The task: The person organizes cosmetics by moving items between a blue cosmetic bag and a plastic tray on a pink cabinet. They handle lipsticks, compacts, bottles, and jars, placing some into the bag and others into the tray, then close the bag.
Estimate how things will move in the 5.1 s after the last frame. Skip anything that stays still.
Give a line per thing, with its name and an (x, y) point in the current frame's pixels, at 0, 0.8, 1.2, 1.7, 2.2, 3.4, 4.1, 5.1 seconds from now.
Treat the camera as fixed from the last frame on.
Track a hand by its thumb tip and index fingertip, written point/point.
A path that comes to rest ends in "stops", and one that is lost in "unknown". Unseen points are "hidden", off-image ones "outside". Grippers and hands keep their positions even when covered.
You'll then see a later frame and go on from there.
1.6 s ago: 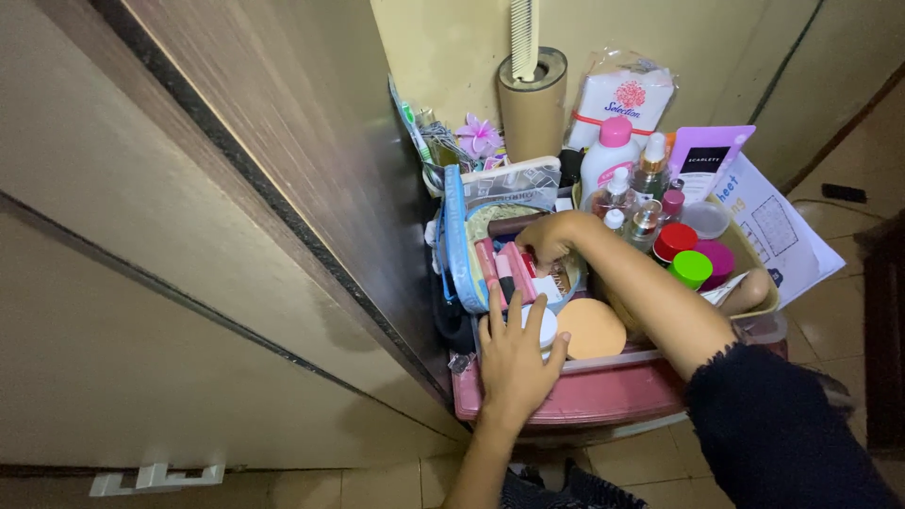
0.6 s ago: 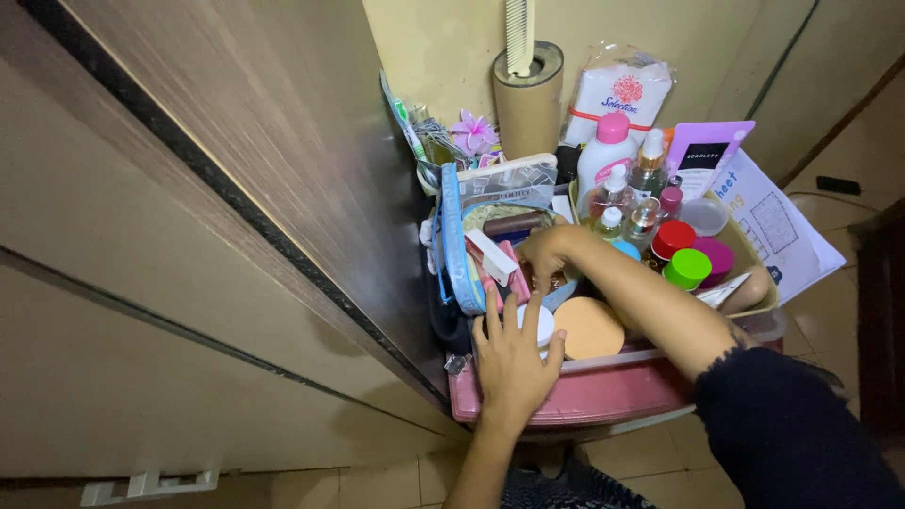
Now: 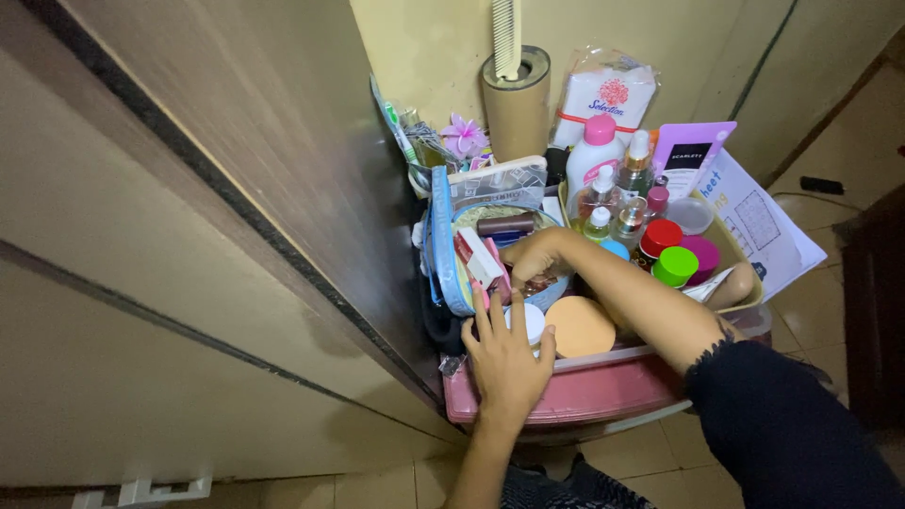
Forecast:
small red and white cosmetic box: (478, 256) (478, 256) (478, 256) (478, 256) (478, 256) (478, 256) (478, 256) (480, 233)
mauve lip gloss with white cap: hidden hidden hidden hidden hidden (554, 193) (547, 200) (550, 221)
left hand: (551, 328)/(518, 294) (553, 329)/(516, 292) (554, 330)/(517, 295) (551, 329)/(514, 295) (551, 330)/(522, 291) (547, 277)/(541, 267) (523, 296)/(518, 282) (514, 271)/(509, 264)
right hand: (513, 314)/(500, 281) (483, 296)/(482, 259) (495, 272)/(489, 251) (494, 277)/(483, 266) (497, 264)/(485, 251) (546, 187)/(549, 168) (542, 193)/(542, 173) (537, 218)/(538, 199)

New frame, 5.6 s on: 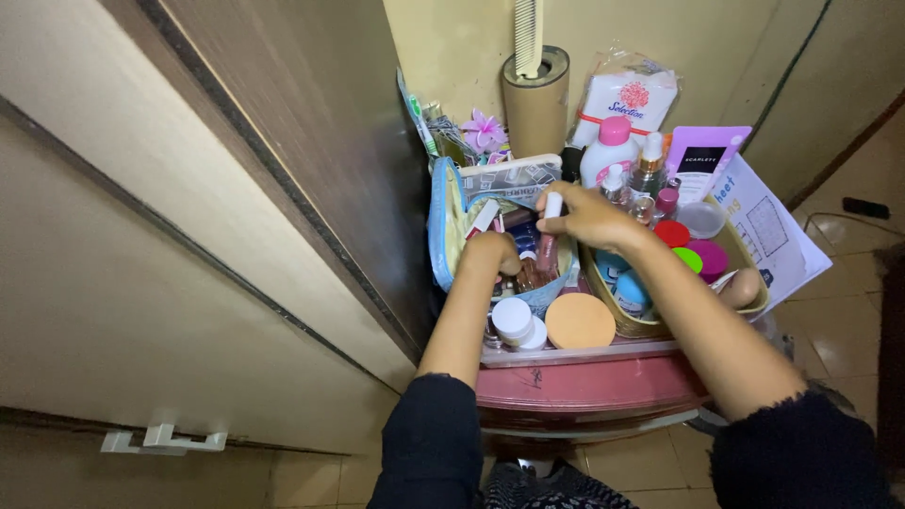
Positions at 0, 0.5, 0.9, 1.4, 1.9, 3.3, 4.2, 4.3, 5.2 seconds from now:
small red and white cosmetic box: (482, 219) (482, 219) (482, 219) (482, 219) (492, 215) (505, 221) (484, 225) hidden hidden
mauve lip gloss with white cap: (549, 232) (559, 224) (561, 229) (548, 236) (545, 247) hidden (520, 232) stops
left hand: (513, 276)/(506, 267) (516, 274)/(509, 242) (513, 267)/(510, 251) (522, 269)/(517, 253) (507, 247)/(496, 227) (451, 264)/(453, 239) (493, 246)/(461, 214) (497, 239)/(472, 217) (549, 307)/(540, 270)
right hand: (538, 226)/(540, 209) (546, 218)/(547, 202) (550, 227)/(550, 212) (537, 231)/(537, 209) (530, 233)/(524, 217) (501, 247)/(517, 213) (501, 280)/(489, 256) (511, 270)/(502, 247) (516, 227)/(520, 229)

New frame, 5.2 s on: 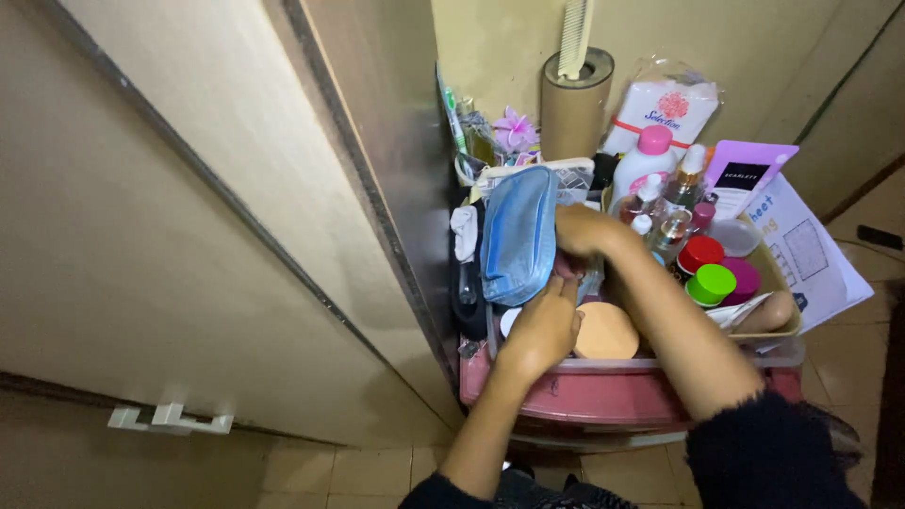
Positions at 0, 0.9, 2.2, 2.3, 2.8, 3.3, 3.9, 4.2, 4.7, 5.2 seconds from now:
small red and white cosmetic box: hidden (522, 243) (545, 263) (534, 256) (529, 239) (557, 252) (594, 272) (604, 283) (623, 307) (611, 281)
left hand: (580, 317)/(572, 277) (506, 253)/(493, 217) (542, 241)/(539, 230) (526, 233)/(519, 225) (515, 223)/(502, 215) (547, 233)/(538, 225) (586, 254)/(581, 240) (596, 259)/(584, 256) (572, 295)/(567, 292) (573, 307)/(569, 306)
right hand: (549, 232)/(551, 234) (528, 240)/(536, 230) (545, 230)/(553, 236) (550, 230)/(554, 235) (577, 238)/(576, 238) (678, 425)/(670, 412) (618, 429)/(634, 446) (600, 346)/(620, 296) (620, 343)/(634, 321) (599, 311)/(611, 295)

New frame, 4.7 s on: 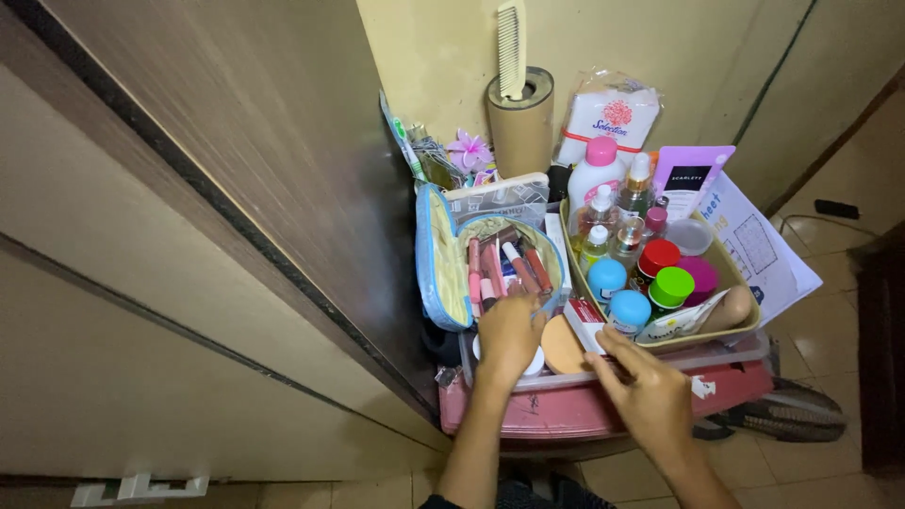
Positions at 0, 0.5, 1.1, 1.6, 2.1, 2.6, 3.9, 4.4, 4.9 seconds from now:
small red and white cosmetic box: (587, 325) (574, 298) (557, 243) (552, 225) (554, 241) stops
white squeeze tube with lettering: (676, 324) (676, 324) (676, 324) (676, 324) (676, 324) (676, 324) (697, 316) (720, 319) (720, 319)
left hand: (541, 313)/(536, 310) (542, 326)/(539, 325) (550, 331)/(541, 327) (550, 332)/(542, 327) (549, 323)/(550, 306) (556, 305)/(547, 284) (670, 318)/(674, 310) (643, 293)/(624, 272) (622, 291)/(621, 266)
right hand: (589, 360)/(601, 336) (567, 329)/(576, 312) (567, 276)/(563, 273) (549, 249)/(552, 254) (576, 367)/(580, 361) (573, 400)/(571, 354) (731, 317)/(711, 310) (687, 289)/(677, 271) (703, 273)/(687, 262)

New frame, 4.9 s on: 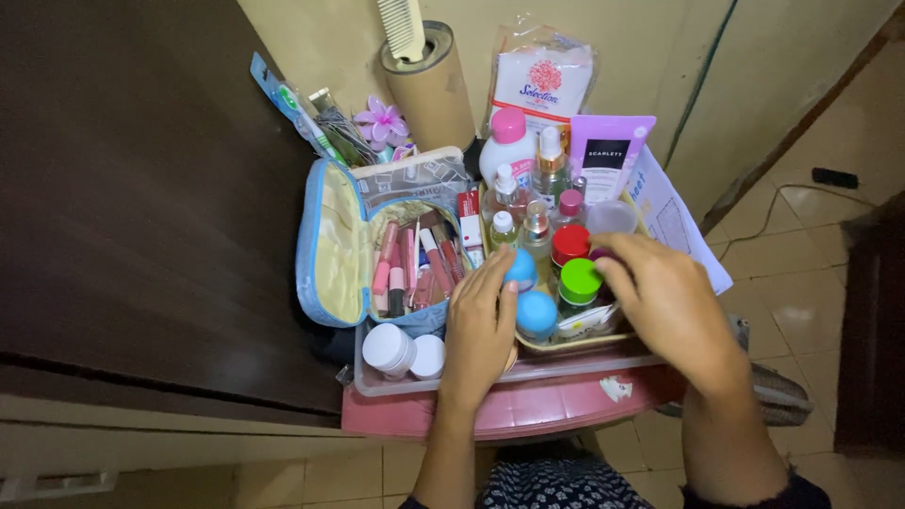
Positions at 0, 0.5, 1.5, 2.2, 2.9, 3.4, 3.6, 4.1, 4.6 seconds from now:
left hand: (512, 282)/(517, 252) (517, 272)/(500, 218) (510, 196)/(507, 161) (477, 156)/(491, 126) (497, 160)/(498, 123) (505, 199)/(484, 217) (511, 225)/(497, 222) (515, 222)/(495, 224) (508, 232)/(494, 221)
right hand: (600, 262)/(588, 248) (577, 293)/(573, 259) (561, 146)/(563, 111) (547, 125)/(540, 103) (554, 135)/(557, 119) (588, 112)/(588, 97) (606, 184)/(595, 167) (573, 210)/(576, 193) (526, 233)/(543, 207)

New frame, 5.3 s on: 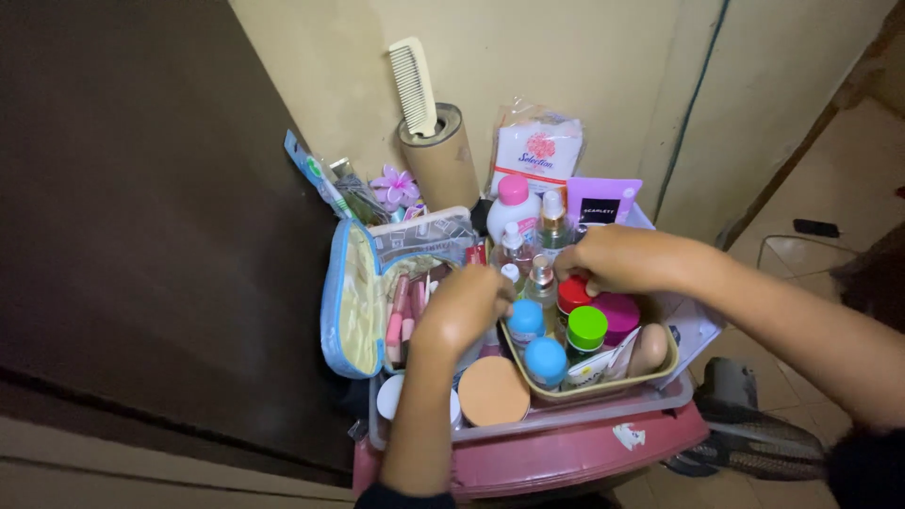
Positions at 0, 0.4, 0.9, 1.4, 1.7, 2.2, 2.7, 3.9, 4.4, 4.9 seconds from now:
left hand: (504, 310)/(511, 308) (525, 341)/(532, 321) (553, 378)/(555, 335) (544, 377)/(556, 338) (553, 367)/(559, 340) (581, 365)/(582, 357) (578, 367)/(582, 361) (584, 365)/(589, 356) stops
right hand: (586, 299)/(569, 282) (587, 301)/(576, 286) (589, 338)/(556, 323) (586, 333)/(555, 321) (584, 335)/(564, 303) (624, 347)/(641, 351) (643, 368)/(650, 375) (655, 317)/(591, 304) (640, 316)/(609, 321) (624, 271)/(609, 278)

